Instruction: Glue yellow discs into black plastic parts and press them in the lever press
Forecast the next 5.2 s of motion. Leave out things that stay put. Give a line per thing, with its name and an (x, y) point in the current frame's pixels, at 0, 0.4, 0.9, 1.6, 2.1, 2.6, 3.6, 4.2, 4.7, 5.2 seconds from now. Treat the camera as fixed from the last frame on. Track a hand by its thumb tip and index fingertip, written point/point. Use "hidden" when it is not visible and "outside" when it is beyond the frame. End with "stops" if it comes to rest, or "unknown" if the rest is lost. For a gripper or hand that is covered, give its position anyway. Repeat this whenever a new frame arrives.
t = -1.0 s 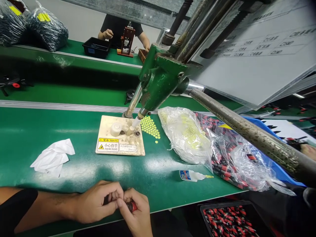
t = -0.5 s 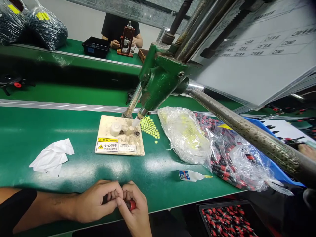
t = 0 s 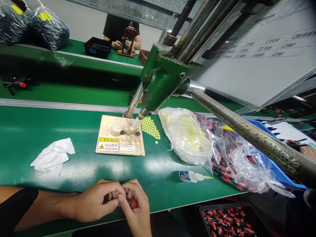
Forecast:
small red and black plastic piece: (132, 203) (132, 204) (132, 205) (133, 205) (131, 205) (131, 205) hidden (116, 185) (107, 175) (124, 181)
left hand: (118, 202)/(120, 205) (120, 204)/(121, 205) (119, 205)/(121, 207) (120, 207)/(120, 207) (120, 206)/(124, 208) (119, 203)/(119, 206) (122, 190)/(122, 191) (120, 183)/(120, 184) (109, 169)/(107, 171) (132, 178)/(119, 182)
right hand: (120, 192)/(120, 192) (119, 193)/(119, 194) (118, 194)/(119, 197) (118, 195)/(119, 198) (119, 196)/(117, 195) (118, 195)/(118, 187) (128, 174)/(121, 170) (120, 174)/(117, 166) (106, 177)/(105, 170) (119, 184)/(118, 182)

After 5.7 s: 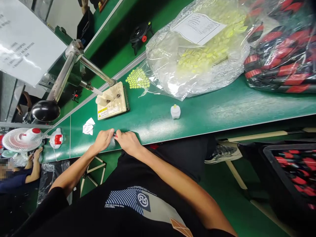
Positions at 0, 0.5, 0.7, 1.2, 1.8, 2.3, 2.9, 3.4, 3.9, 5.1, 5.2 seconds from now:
small red and black plastic piece: (115, 135) (121, 132) (136, 145) hidden hidden hidden hidden hidden hidden hidden hidden
round black plastic part with red button: (76, 95) (76, 95) (76, 95) (76, 95) (76, 95) (77, 104) (78, 117) (109, 134) (115, 136) stops
white glue bottle with blue label: (175, 112) (175, 112) (175, 112) (175, 112) (175, 112) (175, 112) (175, 112) (183, 112) (139, 130) (130, 117) (129, 115)
left hand: (115, 130)/(111, 140) (118, 129)/(115, 135) (124, 132)/(124, 135) (131, 129)/(126, 133) (103, 133)/(107, 132) unknown

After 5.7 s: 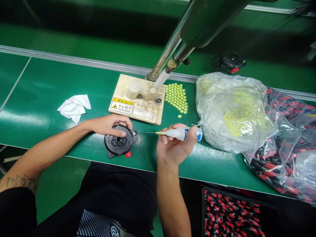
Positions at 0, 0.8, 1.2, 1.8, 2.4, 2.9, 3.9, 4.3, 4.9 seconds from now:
white glue bottle with blue label: (184, 134) (184, 110) (178, 109) (169, 120) (166, 122) (166, 122) (165, 130) (163, 132) (167, 128)
right hand: (200, 124)/(176, 128) (195, 97)/(174, 108) (178, 101)/(167, 111) (158, 116)/(155, 119) (155, 120)/(152, 120) (155, 121)/(153, 121) (150, 129)/(153, 127) (148, 132)/(152, 132) (156, 127)/(155, 126)

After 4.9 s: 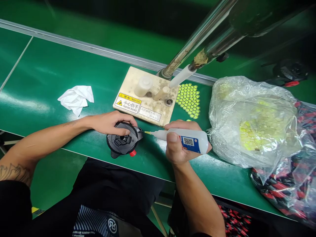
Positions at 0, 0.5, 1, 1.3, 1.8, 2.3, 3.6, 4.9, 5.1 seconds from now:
white glue bottle with blue label: (185, 140) (183, 133) (183, 141) (180, 143) (205, 150) (217, 165) stops
small yellow disc: (189, 120) (189, 120) (189, 120) (189, 120) (189, 120) (189, 120) (140, 136) stops
left hand: (128, 133)/(136, 129) (129, 133)/(137, 130) (130, 136)/(136, 133) (131, 136)/(135, 134) (129, 135)/(132, 128) (133, 127)/(130, 128) (134, 128)/(132, 131) stops
right hand: (164, 131)/(163, 130) (164, 127)/(162, 126) (159, 132)/(160, 130) (154, 134)/(157, 133) (206, 150)/(204, 138) (210, 163)/(233, 167) (144, 137)/(141, 137) (139, 132)/(140, 135) (137, 133)/(141, 141)

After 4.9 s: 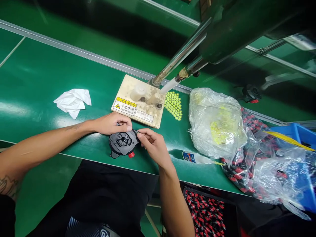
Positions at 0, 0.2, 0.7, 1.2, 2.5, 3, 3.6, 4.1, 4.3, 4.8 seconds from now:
small yellow disc: (137, 134) (136, 135) (135, 136) (136, 138) (135, 137) (136, 139) (136, 140) (142, 144) (138, 142) (142, 145)
left hand: (132, 130)/(128, 133) (131, 130)/(128, 133) (131, 129)/(127, 133) (131, 130)/(128, 133) (130, 129)/(126, 132) (116, 123)/(114, 114) (124, 141)/(116, 118) (126, 142)/(119, 119) stops
right hand: (136, 133)/(136, 136) (135, 133)/(137, 141) (134, 132)/(138, 143) (134, 136)/(137, 143) (132, 137)/(134, 144) (137, 148)/(136, 142) (142, 145)/(141, 149) (146, 150)/(140, 145) stops

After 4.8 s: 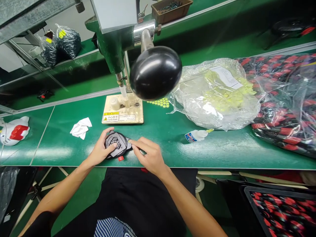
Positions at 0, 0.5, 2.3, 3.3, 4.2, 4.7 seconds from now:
round black plastic part with red button: (117, 145) (117, 146) (123, 102) stops
metal press lever with black knob: (149, 51) (149, 51) (137, 79) stops
left hand: (118, 143)/(114, 129) (117, 143)/(113, 128) (125, 106)/(127, 96) stops
right hand: (134, 145)/(127, 143) (139, 142)/(133, 143) (129, 114)/(139, 130) stops

